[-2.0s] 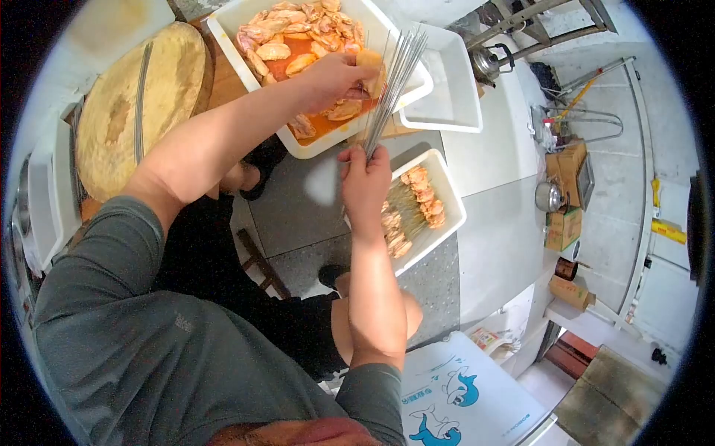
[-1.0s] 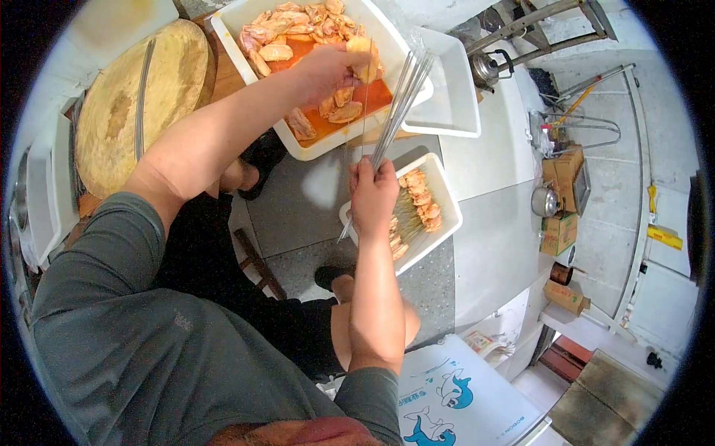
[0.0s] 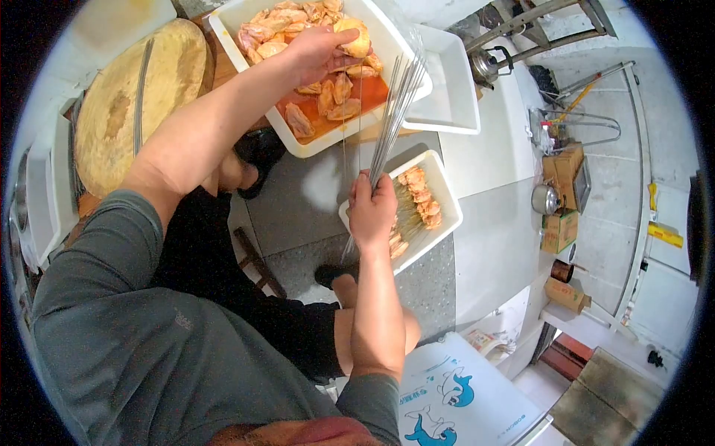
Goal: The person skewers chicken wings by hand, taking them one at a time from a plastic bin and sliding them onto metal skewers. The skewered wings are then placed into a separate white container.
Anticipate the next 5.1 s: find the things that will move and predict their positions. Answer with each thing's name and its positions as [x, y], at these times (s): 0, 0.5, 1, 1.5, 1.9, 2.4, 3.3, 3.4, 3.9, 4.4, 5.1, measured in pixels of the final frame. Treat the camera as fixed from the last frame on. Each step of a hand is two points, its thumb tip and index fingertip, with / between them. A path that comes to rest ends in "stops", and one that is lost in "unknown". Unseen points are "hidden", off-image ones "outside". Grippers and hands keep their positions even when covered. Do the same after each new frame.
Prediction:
bundle of metal skewers: [387, 136] [385, 135] [391, 134] [391, 125] [390, 116] [396, 128] [429, 220] [429, 218] [443, 210] [377, 160] [368, 128]
marinated chicken wing: [353, 38] [350, 36] [361, 47] [373, 59] [368, 61] [377, 79] [439, 220] [439, 220] [430, 212] stops
marinated chicken wing: hidden hidden hidden hidden hidden hidden [323, 93] [325, 92] [348, 81] [349, 72] [359, 65]
left hand: [357, 31]/[361, 38] [355, 30]/[356, 38] [365, 42]/[366, 49] [374, 58]/[376, 61] [372, 57]/[376, 61] [365, 63]/[359, 68] [300, 93]/[308, 88] [306, 92]/[311, 86] [359, 73]/[351, 76] [360, 67]/[354, 72] [370, 61]/[367, 64]
right hand: [361, 177]/[360, 177] [362, 178]/[361, 177] [363, 175]/[361, 178] [361, 153]/[355, 164] [361, 140]/[356, 148] [368, 149]/[363, 153] [405, 224]/[406, 225] [409, 219]/[409, 219] [425, 222]/[421, 223] [358, 197]/[356, 197] [355, 164]/[353, 161]

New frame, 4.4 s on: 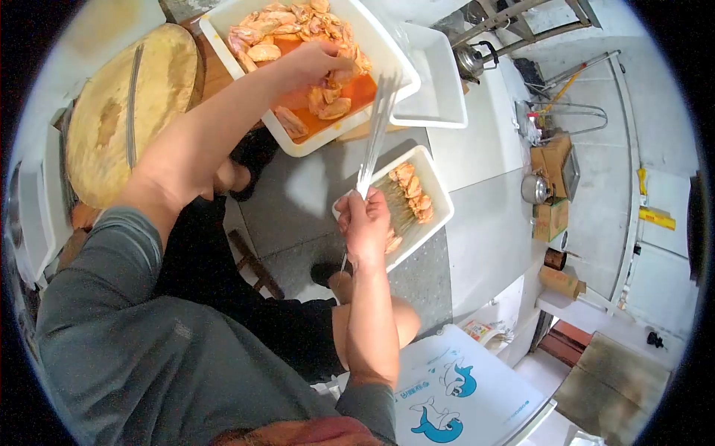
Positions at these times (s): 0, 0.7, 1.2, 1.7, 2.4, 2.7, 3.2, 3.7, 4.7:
bundle of metal skewers: [371, 156] [361, 126] [370, 126] [375, 128] [373, 123] [372, 125] [375, 122] [361, 116] [362, 108]
marinated chicken wing: [341, 71] [351, 64] [349, 63] [341, 49] [338, 37] [338, 38] [352, 59] [344, 53] [354, 64]
left hand: [351, 66]/[345, 72] [361, 60]/[359, 63] [361, 57]/[358, 62] [352, 39]/[350, 45] [344, 31]/[343, 36] [346, 32]/[343, 39] [362, 53]/[357, 59] [351, 41]/[350, 48] [363, 68]/[355, 73]
right hand: [355, 193]/[352, 193] [350, 160]/[347, 158] [352, 159]/[348, 165] [353, 158]/[352, 162] [351, 163]/[351, 162] [351, 164]/[350, 166] [352, 153]/[350, 160] [336, 146]/[335, 151] [344, 131]/[339, 139]

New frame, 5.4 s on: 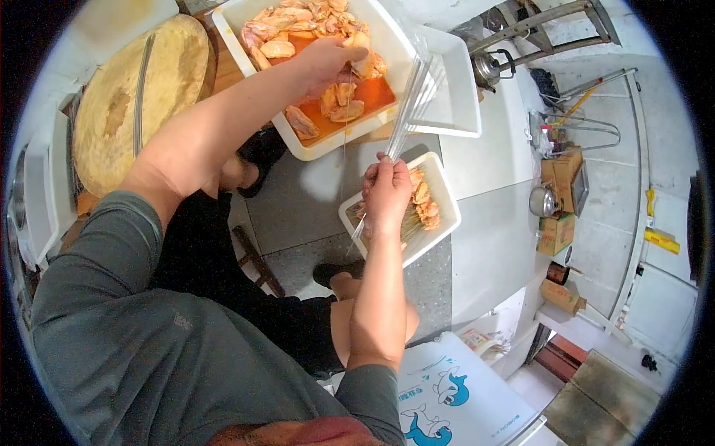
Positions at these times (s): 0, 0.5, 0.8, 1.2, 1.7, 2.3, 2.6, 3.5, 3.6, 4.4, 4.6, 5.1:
bundle of metal skewers: [400, 129] [373, 128] [377, 127] [387, 131] [383, 141] [382, 139] [386, 138] [389, 122] [388, 122] [401, 136] [437, 181] [432, 237]
marinated chicken wing: [361, 54] [367, 62] [369, 64] [360, 49] [352, 30] [355, 33] [363, 44] [380, 66] [380, 68] [393, 86] [442, 138] [433, 218]
left hand: [368, 50]/[368, 53] [380, 64]/[379, 64] [375, 62]/[374, 63] [366, 44]/[363, 46] [355, 28]/[351, 33] [361, 29]/[359, 33] [368, 41]/[366, 47] [382, 61]/[382, 65] [382, 66]/[380, 67] [380, 85]/[374, 89] [311, 124]/[313, 109] [308, 130]/[308, 123]
right hand: [385, 158]/[378, 168] [360, 157]/[357, 164] [362, 154]/[358, 160] [363, 158]/[363, 163] [362, 174]/[361, 175] [360, 173]/[358, 173] [363, 167]/[361, 174] [362, 145]/[357, 153] [363, 144]/[358, 152] [377, 151]/[370, 158] [411, 189]/[407, 190] [414, 238]/[416, 238]

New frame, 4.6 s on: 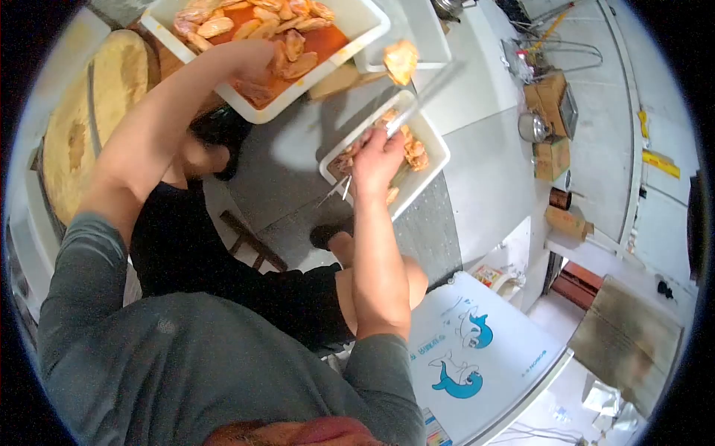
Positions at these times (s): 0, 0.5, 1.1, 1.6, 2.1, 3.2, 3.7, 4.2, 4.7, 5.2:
bundle of metal skewers: [409, 111] [422, 176] [431, 172] [365, 122] [334, 94] [327, 81] [328, 80] [336, 82] [330, 86] [333, 80]
marinated chicken wing: [400, 61] [417, 156] [413, 153] stops
marinated chicken wing: [252, 90] [257, 93] [298, 42] [278, 22] [299, 9] [305, 11] [303, 10] [295, 2] outside [300, 4]
left hand: [263, 87]/[263, 72] [262, 94]/[261, 88] [303, 37]/[291, 42] [295, 10]/[291, 23] [311, 6]/[309, 12] [318, 9]/[316, 13] [316, 9]/[318, 11] outside/[306, 4] outside [313, 2]/[314, 8]
right hand: [382, 126]/[378, 128] [404, 180]/[406, 180] [412, 180]/[409, 183] [348, 158]/[345, 160] [321, 130]/[320, 132] [312, 119]/[312, 122] stops

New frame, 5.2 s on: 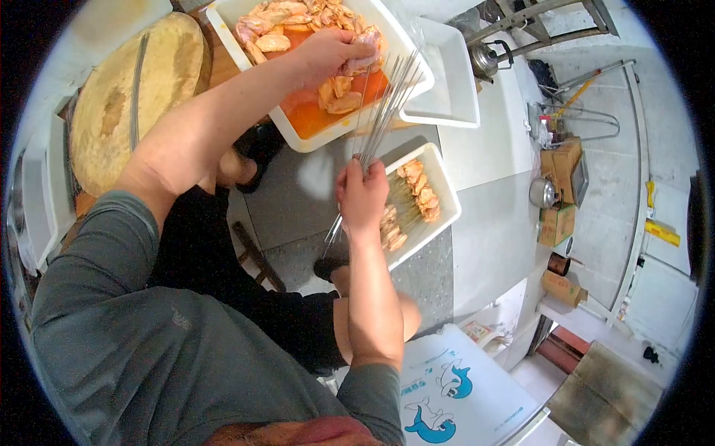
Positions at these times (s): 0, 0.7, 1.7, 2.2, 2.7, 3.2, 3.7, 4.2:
bundle of metal skewers: [378, 129] [386, 118] [377, 114] [381, 114] [383, 117] [379, 127] [373, 125] [373, 124]
marinated chicken wing: [364, 50] [374, 68] [373, 67] [376, 70] [373, 62] [350, 31] stops
left hand: [375, 50]/[373, 56] [378, 65]/[378, 73] [378, 67]/[376, 71] [378, 63]/[374, 67] [369, 48]/[372, 55] [354, 31]/[346, 32] [351, 26]/[344, 30] [351, 26]/[348, 29]
right hand: [352, 161]/[351, 165] [361, 141]/[359, 149] [356, 137]/[354, 140] [359, 137]/[353, 140] [360, 143]/[356, 146] [359, 158]/[356, 160] [356, 163]/[354, 169] [356, 163]/[354, 169]

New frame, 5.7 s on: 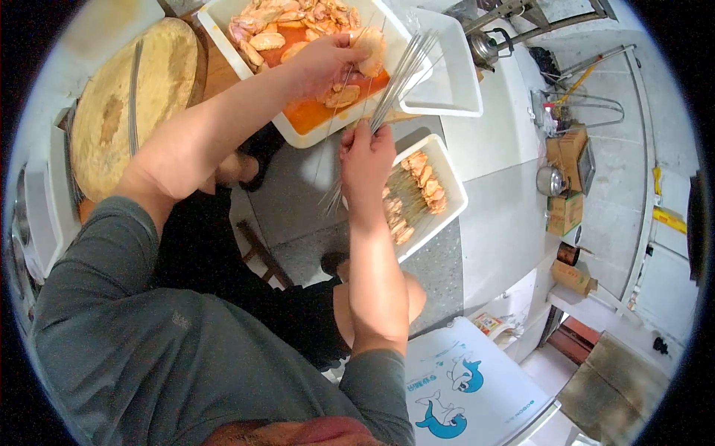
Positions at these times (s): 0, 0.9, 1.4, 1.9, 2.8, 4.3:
bundle of metal skewers: [385, 103] [404, 121] [440, 226] [441, 222] [436, 182] [374, 120]
marinated chicken wing: [370, 51] [395, 72] [438, 199] stops
marinated chicken wing: hidden hidden [316, 62] [306, 72] [333, 67] [343, 27]
left hand: [368, 50]/[373, 50] [329, 44]/[324, 38] [310, 68]/[312, 59] [311, 67]/[314, 58] [337, 44]/[335, 52] [345, 34]/[344, 30]
right hand: [362, 123]/[359, 131] [379, 139]/[376, 141] [424, 229]/[421, 232] [428, 225]/[426, 227] [421, 193]/[414, 198] [353, 152]/[350, 158]

